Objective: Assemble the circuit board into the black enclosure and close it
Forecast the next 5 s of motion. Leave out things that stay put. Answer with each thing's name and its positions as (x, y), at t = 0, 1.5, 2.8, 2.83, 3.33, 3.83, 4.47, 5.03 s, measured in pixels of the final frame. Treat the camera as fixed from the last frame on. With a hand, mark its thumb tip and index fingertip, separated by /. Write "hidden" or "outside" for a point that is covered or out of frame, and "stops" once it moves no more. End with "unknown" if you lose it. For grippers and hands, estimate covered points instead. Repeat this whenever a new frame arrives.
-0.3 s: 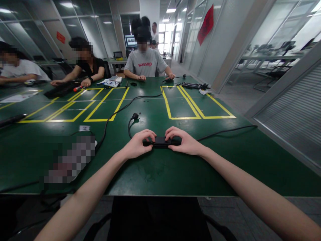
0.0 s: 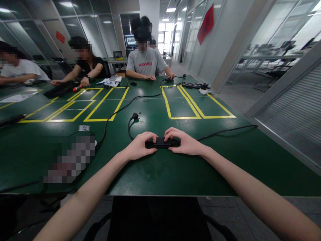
green circuit board with power cord: hidden hidden hidden hidden hidden (226, 120) (225, 117) (207, 122)
black enclosure lid: (161, 141) (163, 139) (216, 102) (220, 102) (223, 109) (225, 115) (224, 114) hidden
black enclosure base: (161, 146) (163, 143) (213, 106) (217, 105) (220, 115) (222, 122) (222, 121) (203, 126)
left hand: (155, 150)/(154, 145) (160, 146)/(160, 139) (163, 147)/(167, 140) (162, 147)/(167, 140) (162, 149)/(166, 142) (162, 149)/(165, 143) (162, 149)/(164, 145) (161, 149)/(164, 146)
right hand: (170, 148)/(166, 143) (165, 143)/(164, 139) (212, 103)/(222, 107) (214, 104)/(225, 107) unknown

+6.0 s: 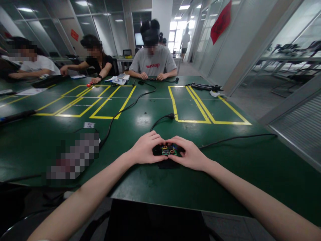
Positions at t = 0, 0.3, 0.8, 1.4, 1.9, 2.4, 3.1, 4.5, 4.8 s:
green circuit board with power cord: (169, 150) (169, 149) (167, 149) (167, 147) (168, 149) (167, 148) (167, 148) (167, 142) (169, 146)
left hand: (168, 158)/(165, 148) (166, 160)/(163, 147) (167, 160)/(166, 141) (165, 150)/(166, 140) (160, 151)/(163, 147) (159, 147)/(162, 147) (160, 150)/(165, 145) (157, 142)/(160, 141) (157, 146)/(159, 145)
right hand: (170, 155)/(164, 145) (175, 153)/(173, 148) (174, 150)/(173, 152) (174, 148)/(173, 150) (177, 150)/(175, 151) (176, 150)/(174, 151) (175, 149)/(173, 150) (176, 145)/(173, 139) (182, 146)/(183, 148)

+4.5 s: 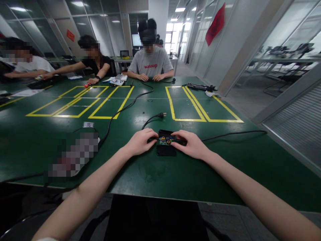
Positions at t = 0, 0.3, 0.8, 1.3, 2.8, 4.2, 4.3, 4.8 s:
left hand: (155, 140)/(158, 140) (155, 144)/(156, 143) (154, 146)/(155, 145) (154, 144)/(156, 145) (158, 142)/(158, 145) (161, 151)/(162, 131) (161, 150)/(163, 131) (160, 148)/(164, 129)
right hand: (173, 143)/(171, 138) (179, 143)/(180, 146) (176, 146)/(175, 147) (176, 141)/(182, 147) (179, 140)/(178, 145) (174, 137)/(167, 133) (173, 137)/(167, 134) (175, 137)/(170, 132)

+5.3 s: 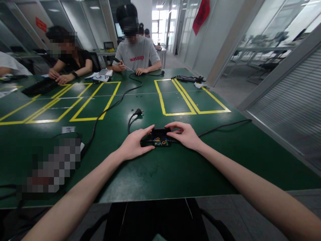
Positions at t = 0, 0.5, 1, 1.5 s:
black enclosure lid: (160, 133) (160, 134) (159, 140) (161, 142)
left hand: (152, 147)/(155, 126) (153, 147)/(155, 127) (152, 147)/(154, 140) (153, 145)/(153, 141)
right hand: (167, 134)/(164, 129) (167, 135)/(164, 130) (166, 142)/(165, 142) (165, 148)/(158, 140)

